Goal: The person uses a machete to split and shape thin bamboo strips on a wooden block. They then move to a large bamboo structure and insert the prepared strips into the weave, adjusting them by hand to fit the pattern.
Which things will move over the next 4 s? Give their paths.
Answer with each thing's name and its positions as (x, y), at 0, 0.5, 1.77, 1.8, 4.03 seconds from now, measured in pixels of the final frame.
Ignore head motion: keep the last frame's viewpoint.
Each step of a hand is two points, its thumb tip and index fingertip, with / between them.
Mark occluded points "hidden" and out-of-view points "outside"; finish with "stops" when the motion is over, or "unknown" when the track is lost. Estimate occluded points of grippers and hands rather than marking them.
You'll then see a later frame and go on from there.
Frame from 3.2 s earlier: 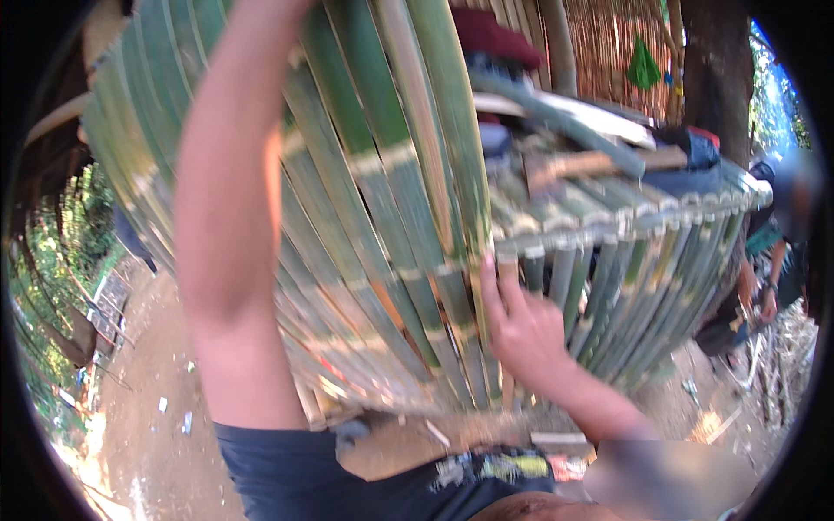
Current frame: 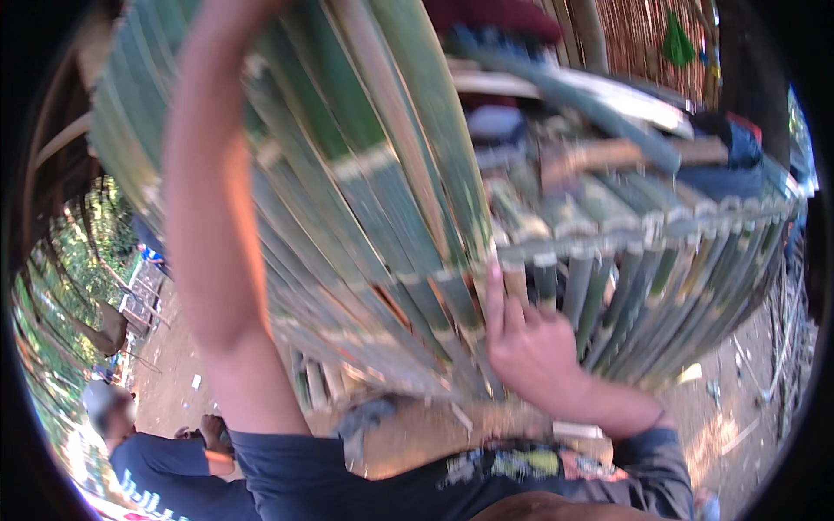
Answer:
green split bamboo slat with pale inner side: (440, 111) (395, 21) (419, 28) (417, 29) hidden

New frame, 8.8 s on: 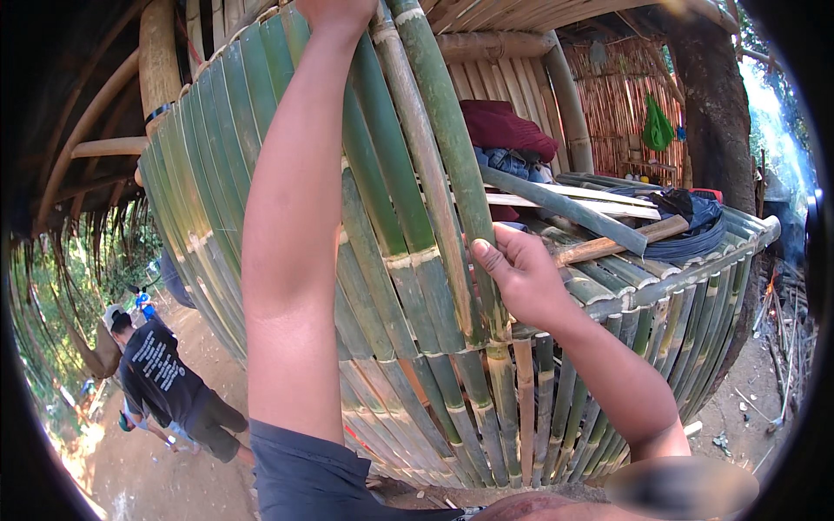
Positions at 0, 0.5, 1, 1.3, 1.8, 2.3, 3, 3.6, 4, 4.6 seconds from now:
green split bamboo slat with pale inner side: (452, 143) (453, 148) (451, 143) (449, 144) (448, 148) (442, 146) (447, 105) (451, 99) (509, 250) (516, 421)
left hand: outside outside outside outside outside outside outside outside (520, 244)/(529, 290) (520, 434)/(516, 459)
right hand: (472, 242)/(459, 247) (471, 243)/(457, 246) (471, 242)/(460, 246) (470, 243)/(458, 248) (467, 245)/(455, 246) (467, 245)/(459, 239) (467, 266)/(483, 212) (483, 336)/(516, 281) (535, 421)/(550, 381) (588, 225)/(596, 207)

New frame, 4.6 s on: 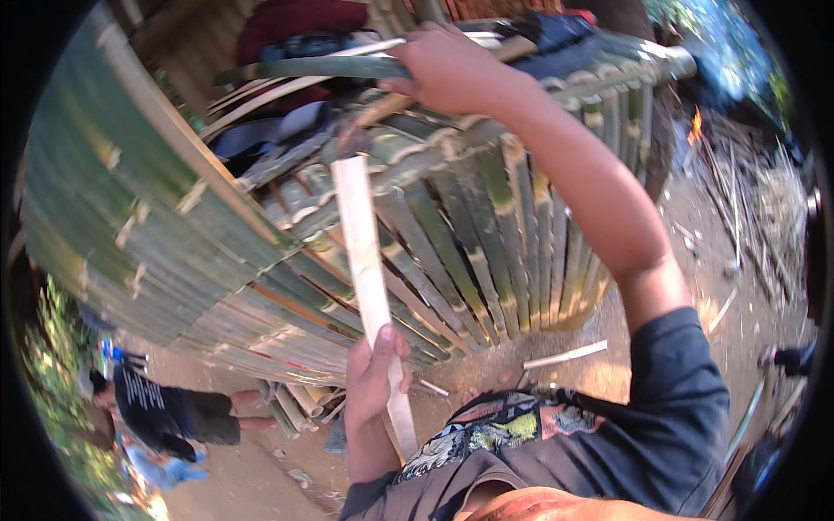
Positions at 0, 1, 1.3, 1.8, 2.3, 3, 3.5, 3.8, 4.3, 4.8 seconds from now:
green split bamboo slat with pale inner side: (377, 313) (384, 486) outside outside outside outside outside outside hidden hidden
left hand: (382, 326)/(396, 352) (404, 487)/(424, 496) outside outside outside outside outside outside unknown
right hand: (388, 79)/(400, 57) (329, 439)/(303, 402) outside/(285, 512) outside outside outside outside outside unknown

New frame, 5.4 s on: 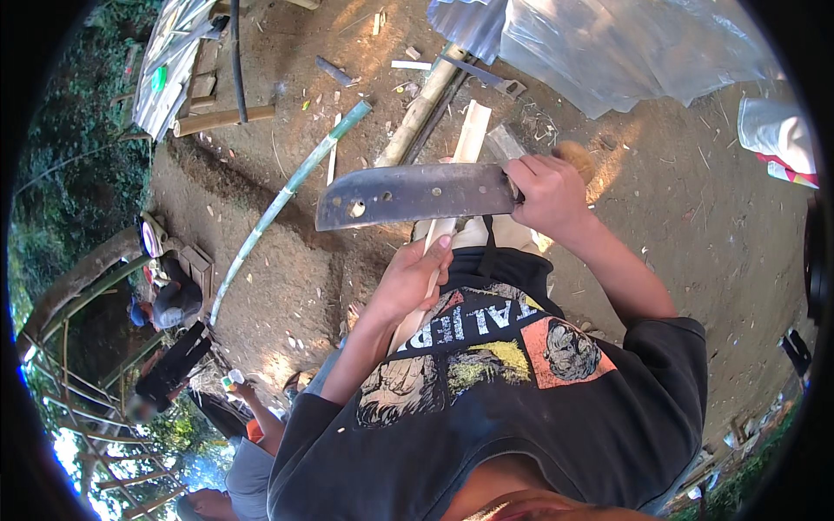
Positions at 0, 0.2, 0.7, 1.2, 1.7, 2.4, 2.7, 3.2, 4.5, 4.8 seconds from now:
green split bamboo slat with pale inner side: (439, 237) (441, 238) (436, 233) (423, 223) (420, 229) (421, 233) (409, 247) (422, 283) (342, 487) (356, 507)
machete with holes in its blade: (435, 191) (437, 185) (448, 153) (442, 145) (430, 170) (451, 130) (537, 107) (541, 165) hidden hidden
left hand: (441, 233)/(441, 267) (444, 234)/(442, 268) (438, 232)/(438, 266) (425, 230)/(426, 270) (425, 230)/(428, 270) (423, 240)/(425, 276) (410, 257)/(411, 289) (436, 267)/(440, 285) (350, 472)/(355, 480) (362, 491)/(368, 497)
right hand: (509, 188)/(514, 173) (521, 186)/(524, 171) (529, 169)/(536, 159) (523, 172)/(536, 155) (514, 159)/(525, 147) (519, 155)/(528, 139) (553, 135)/(564, 138) (557, 185)/(562, 178) (321, 502)/(325, 503) (324, 520)/(332, 520)

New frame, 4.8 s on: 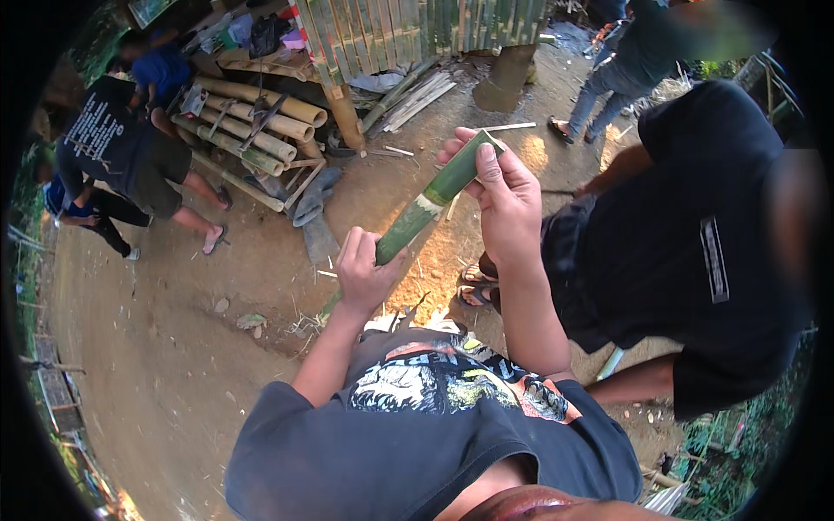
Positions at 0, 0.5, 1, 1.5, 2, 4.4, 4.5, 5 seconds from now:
green split bamboo slat with pale inner side: (395, 240) (381, 81) outside outside outside outside outside outside
left hand: (403, 246)/(381, 245) (390, 91)/(377, 101) outside outside outside unknown
right hand: (487, 145)/(463, 135) (431, 3)/(423, 8) (468, 34)/(464, 35) outside outside outside stops

